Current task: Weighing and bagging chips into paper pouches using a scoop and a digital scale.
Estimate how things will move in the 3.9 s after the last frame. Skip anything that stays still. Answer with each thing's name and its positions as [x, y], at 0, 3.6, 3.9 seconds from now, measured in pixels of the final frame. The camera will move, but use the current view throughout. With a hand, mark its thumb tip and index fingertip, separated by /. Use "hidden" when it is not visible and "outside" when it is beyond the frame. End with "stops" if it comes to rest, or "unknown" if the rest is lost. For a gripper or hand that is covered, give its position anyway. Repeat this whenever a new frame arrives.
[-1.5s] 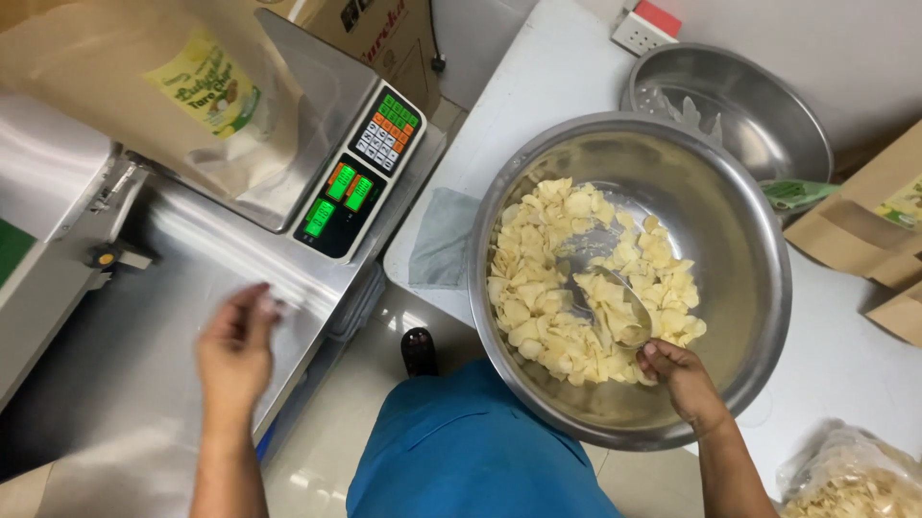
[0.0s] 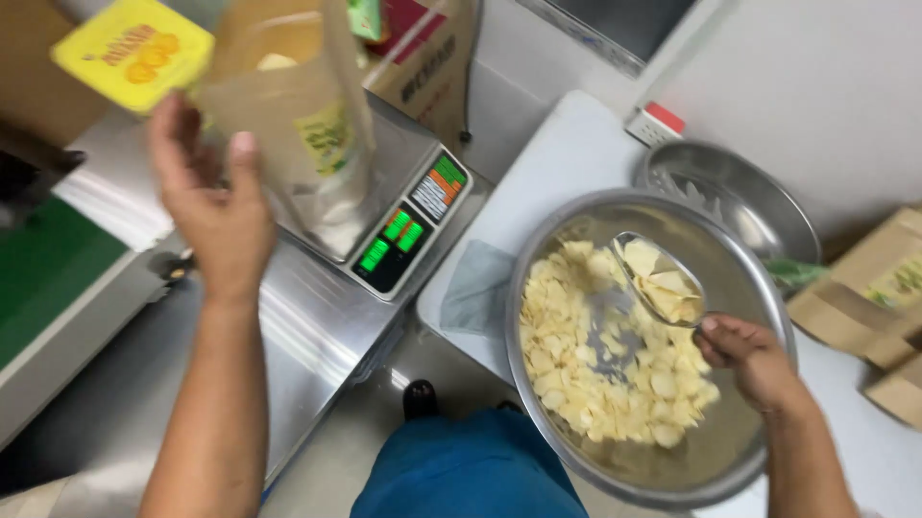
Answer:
kraft paper chip pouch: [295, 122] outside outside
left hand: [241, 139]/[176, 98] outside outside

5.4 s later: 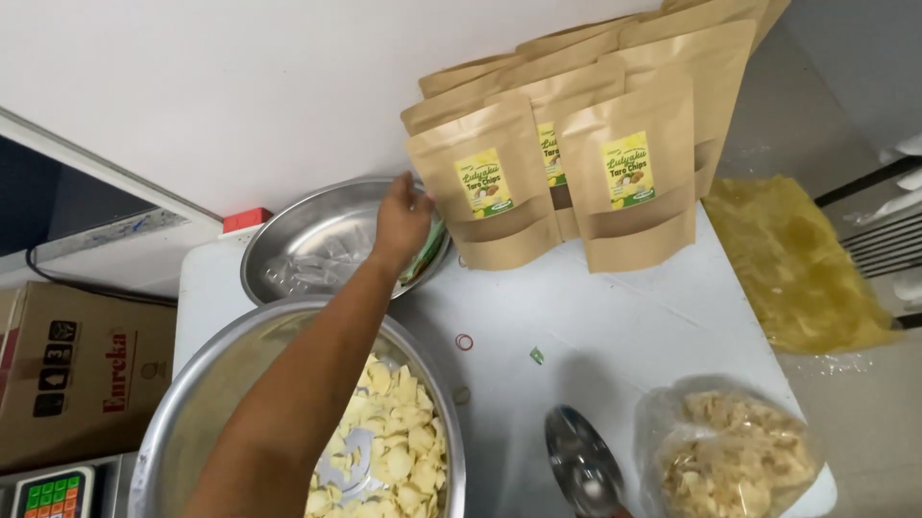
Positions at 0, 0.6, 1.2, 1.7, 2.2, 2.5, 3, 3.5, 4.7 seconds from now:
kraft paper chip pouch: [484, 184] [493, 195] [479, 205] outside outside outside outside outside outside
metal scoop: hidden hidden hidden [662, 421] outside outside outside [417, 474] outside
clear plastic cup funnel: hidden hidden hidden [589, 491] outside outside outside outside outside
left hand: [430, 196]/[411, 178] [448, 167]/[414, 154] [417, 206]/[417, 205] outside outside outside outside outside outside

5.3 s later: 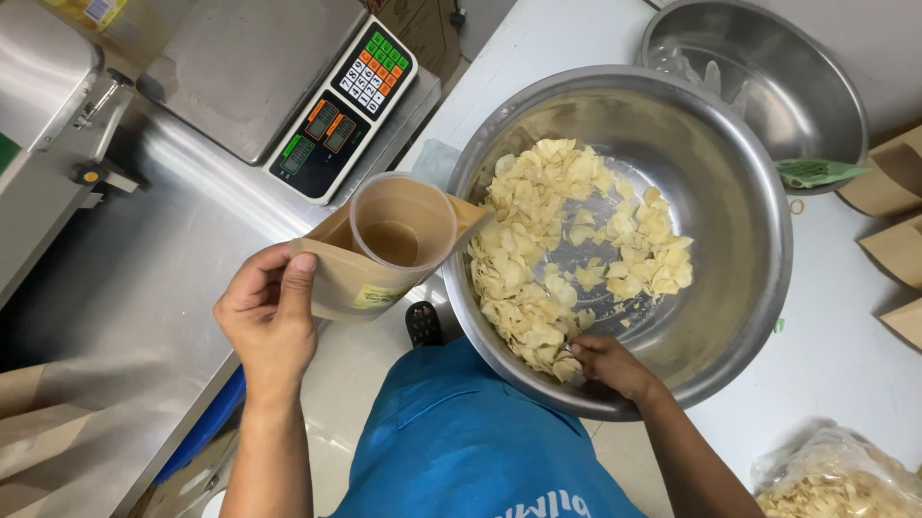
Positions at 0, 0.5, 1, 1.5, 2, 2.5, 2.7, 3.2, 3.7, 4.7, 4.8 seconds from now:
kraft paper chip pouch: [372, 266] [462, 194] [564, 213] [564, 205] [608, 213] [565, 221] [584, 226] [595, 220] [442, 191] [439, 207] [447, 211]
metal scoop: [555, 354] [696, 273] [741, 222] [766, 219] [770, 120] [719, 117] [718, 117] [755, 120] [673, 230] [557, 309] [550, 322]
clear plastic cup funnel: [402, 224] [550, 182] [675, 222] [621, 176] [657, 211] [652, 222] [653, 227] [660, 202] [460, 161] [456, 166] [471, 170]
left hand: [308, 250]/[306, 247] [425, 190]/[435, 181] [571, 222]/[591, 205] [502, 189]/[515, 174] [549, 206]/[562, 201] [554, 219]/[567, 214] [558, 218]/[571, 212] [537, 213]/[545, 198] [357, 204]/[350, 203] [348, 214]/[346, 206] [359, 212]/[358, 205]
right hand: [576, 348]/[570, 346] [778, 320]/[752, 313] [860, 229]/[859, 246] [825, 275]/[819, 274] [699, 239]/[726, 222] [674, 218]/[701, 219] [685, 220]/[703, 220] [720, 221]/[732, 193] [685, 269]/[686, 264] [580, 339]/[579, 323] [577, 350]/[573, 335]

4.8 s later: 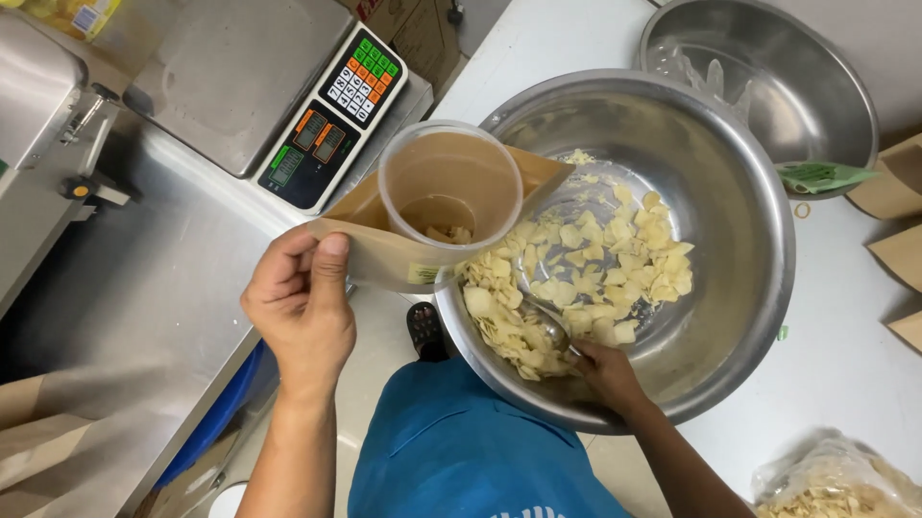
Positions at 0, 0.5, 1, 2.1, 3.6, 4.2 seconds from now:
kraft paper chip pouch: [425, 230] [465, 222] [493, 212] [476, 242] [454, 231] [476, 229]
metal scoop: [545, 328] [527, 328] [634, 322] [745, 219] [503, 288] [583, 297]
clear plastic cup funnel: [449, 189] [500, 178] [536, 178] [528, 208] [495, 192] [521, 196]
left hand: [333, 234]/[332, 226] [379, 224]/[382, 214] [410, 215]/[419, 199] [403, 237]/[409, 220] [371, 228]/[372, 218] [396, 221]/[401, 209]
right hand: [571, 356]/[568, 341] [547, 341]/[542, 334] [703, 358]/[683, 339] [792, 270]/[788, 259] [527, 312]/[522, 304] [638, 329]/[625, 313]

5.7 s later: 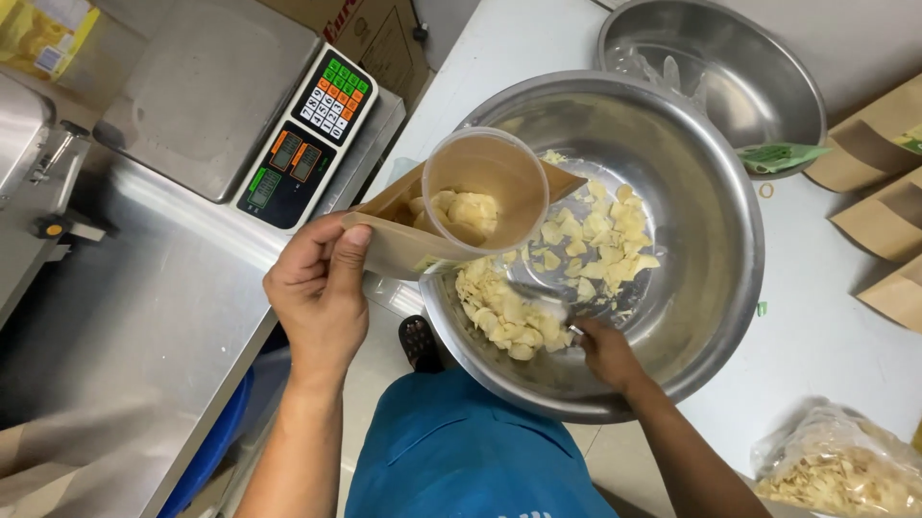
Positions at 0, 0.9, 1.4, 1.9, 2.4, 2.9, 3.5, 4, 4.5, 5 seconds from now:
kraft paper chip pouch: [439, 227] [458, 226] [494, 233] [464, 238] [402, 216] [404, 216] [414, 208] [457, 221] [476, 229] [458, 233]
metal scoop: [545, 317] [548, 333] [740, 227] [760, 150] [549, 263] [487, 272] [489, 263] [733, 199] [648, 123] [417, 115]
clear plastic cup funnel: [484, 191] [501, 192] [554, 217] [506, 211] [433, 191] [430, 181] [439, 175] [496, 197] [509, 211] [508, 219]
left hand: [361, 223]/[362, 212] [376, 219]/[379, 207] [431, 230]/[439, 211] [389, 236]/[399, 219] [320, 219]/[317, 211] [319, 223]/[315, 216] [326, 213]/[322, 203] [376, 220]/[383, 199] [391, 236]/[401, 217] [393, 234]/[404, 227]
right hand: [580, 338]/[571, 324] [592, 347]/[579, 343] [864, 248]/[837, 245] [910, 164]/[864, 147] [568, 296]/[567, 283] [507, 302]/[502, 297] [515, 294]/[508, 291] [821, 259]/[797, 241] [846, 136]/[767, 110] [509, 168]/[515, 160]

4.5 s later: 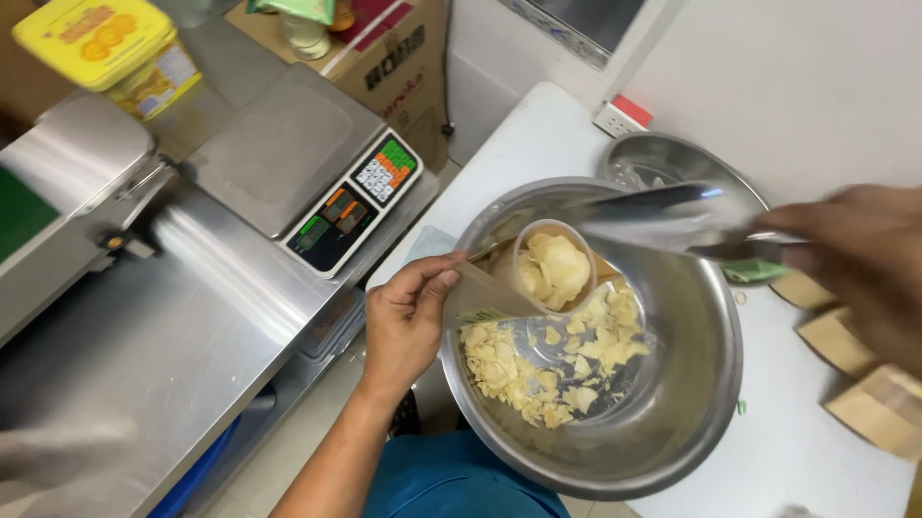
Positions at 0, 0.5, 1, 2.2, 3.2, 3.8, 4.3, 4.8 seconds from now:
kraft paper chip pouch: [511, 285] [496, 287] [500, 286] [503, 273] [229, 70] [224, 62] stops
metal scoop: [663, 219] [488, 187] [517, 153] [663, 182] [687, 331] [655, 315] [823, 416] [778, 501]
clear plastic cup funnel: [553, 268] [547, 276] [567, 264] [566, 211] [620, 320] [593, 311] [717, 392] [714, 479]
left hand: [454, 275]/[464, 261] [455, 274]/[465, 270] [443, 276]/[452, 268] [421, 257]/[433, 240] [131, 62]/[142, 89] [114, 59]/[95, 34] [139, 116]/[132, 107] [290, 285]/[277, 284]
right hand: [805, 246]/[750, 220] [555, 236]/[558, 232] [580, 216]/[594, 218] [605, 222]/[604, 236] [644, 341]/[647, 344] [615, 329]/[612, 335] [749, 420]/[743, 435] [728, 498]/[727, 509]

